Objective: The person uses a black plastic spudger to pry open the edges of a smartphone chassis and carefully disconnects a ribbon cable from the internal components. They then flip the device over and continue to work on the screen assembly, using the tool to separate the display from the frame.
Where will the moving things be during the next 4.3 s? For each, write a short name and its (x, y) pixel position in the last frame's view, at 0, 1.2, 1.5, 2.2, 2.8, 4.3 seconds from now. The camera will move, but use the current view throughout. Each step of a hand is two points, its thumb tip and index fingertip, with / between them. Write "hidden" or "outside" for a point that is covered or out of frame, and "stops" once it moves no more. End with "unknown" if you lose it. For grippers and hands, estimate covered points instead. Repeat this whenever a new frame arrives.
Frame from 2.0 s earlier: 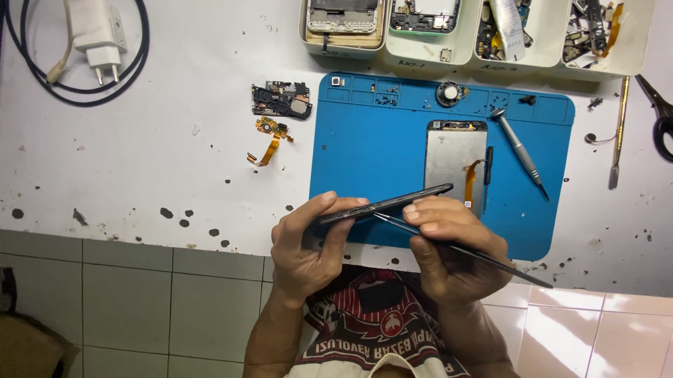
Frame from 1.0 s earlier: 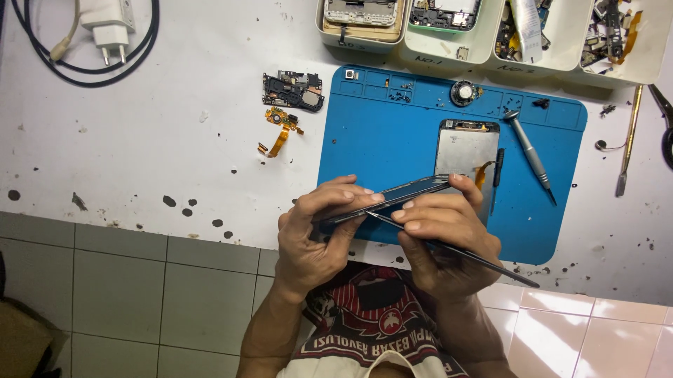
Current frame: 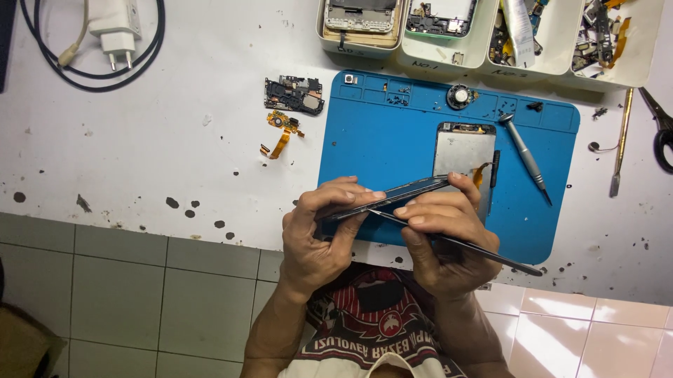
left hand: (370, 209)/(356, 202) (369, 208)/(356, 201) (369, 207)/(355, 200) (365, 208)/(350, 199) (365, 208)/(350, 201) (372, 218)/(375, 214)

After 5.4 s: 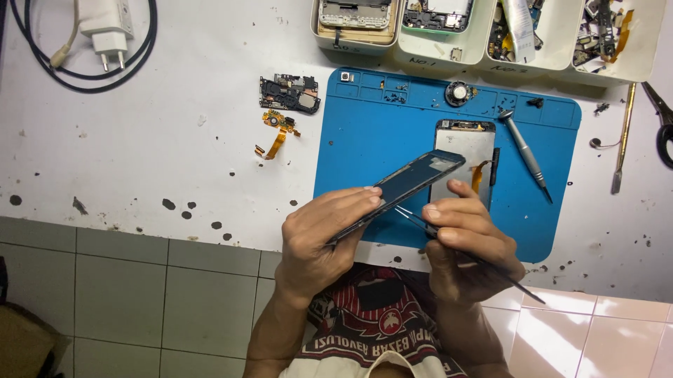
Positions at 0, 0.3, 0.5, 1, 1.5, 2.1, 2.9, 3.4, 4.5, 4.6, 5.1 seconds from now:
long black tweezers / pry tool: (470, 255) (462, 261) (446, 260) (446, 257) (447, 256) (432, 262) stops
right hand: (428, 242)/(440, 237) (422, 239)/(439, 237) (411, 239)/(425, 238) (408, 232)/(421, 228) (406, 231)/(423, 230) (389, 237)/(402, 239) stops

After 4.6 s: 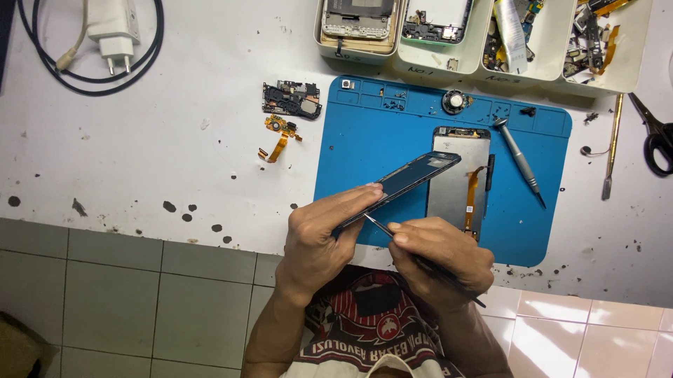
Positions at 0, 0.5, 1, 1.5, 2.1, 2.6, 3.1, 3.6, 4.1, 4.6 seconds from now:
smartphone chassis frame: (395, 187) (395, 187) (394, 187) (395, 187) (395, 187) (392, 191) (356, 193) (366, 189) (375, 183) (378, 180)
long black tweezers / pry tool: (425, 262) (428, 262) (427, 261) (427, 262) (425, 261) (440, 267) (646, 264) (590, 156) (581, 155) (577, 154)
left hand: (366, 209)/(382, 195) (365, 210)/(383, 195) (364, 209)/(381, 194) (364, 209)/(381, 194) (366, 210)/(381, 194) (366, 208)/(378, 192) (336, 172)/(340, 157) (398, 151)/(382, 139) (404, 119)/(415, 105) (393, 116)/(414, 103)
right hand: (385, 239)/(395, 239) (388, 240)/(398, 239) (387, 239)/(398, 237) (385, 241)/(396, 239) (385, 240)/(395, 238) (403, 248)/(407, 246) (627, 255)/(617, 228) (526, 156)/(530, 140) (527, 147)/(534, 142) (529, 148)/(534, 142)

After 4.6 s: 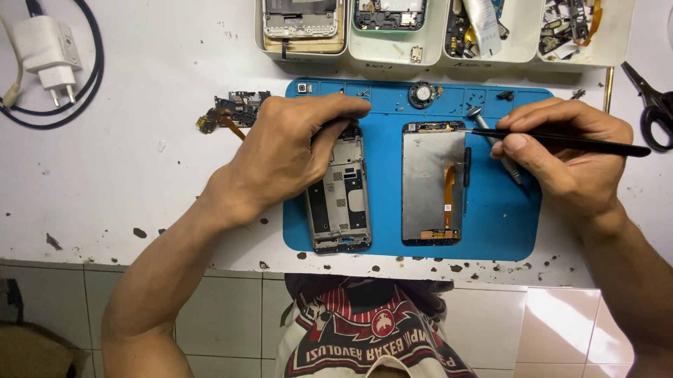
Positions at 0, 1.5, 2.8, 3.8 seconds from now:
long black tweezers / pry tool: (557, 141) (431, 176) (531, 134) (511, 170)
left hand: (348, 121)/(367, 105) (324, 179)/(318, 132) (315, 146)/(324, 127) (341, 156)/(359, 150)
right hand: (506, 137)/(512, 129) (394, 184)/(390, 169) (489, 130)/(475, 128) (483, 182)/(487, 148)

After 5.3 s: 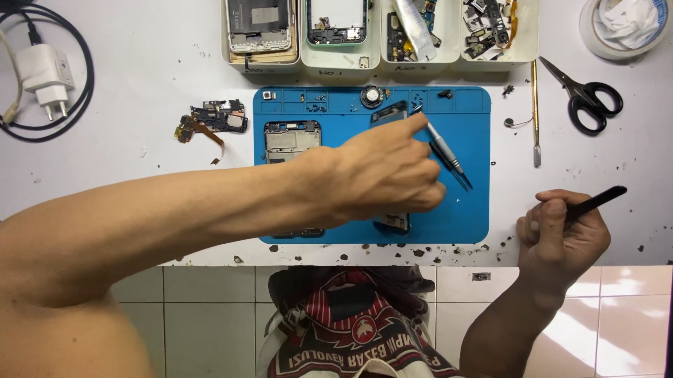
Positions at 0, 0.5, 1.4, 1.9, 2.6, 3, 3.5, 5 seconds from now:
long black tweezers / pry tool: (584, 208) (486, 188) (478, 101) (469, 102) (462, 114) (460, 126) (456, 125) (455, 140)
phone display panel with orange ribbon: (391, 168) (350, 159) (362, 180) stops
left hand: (418, 190)/(394, 188) (346, 149)/(346, 97) (350, 183)/(347, 116) (349, 179)/(348, 132) (367, 197)/(375, 148) stops
right hand: (553, 196)/(540, 202) (444, 191)/(451, 170) (436, 113)/(425, 105) (425, 115)/(422, 99) (423, 124)/(420, 112) (419, 134)/(421, 122) (419, 134)/(420, 121) (408, 142)/(404, 133)

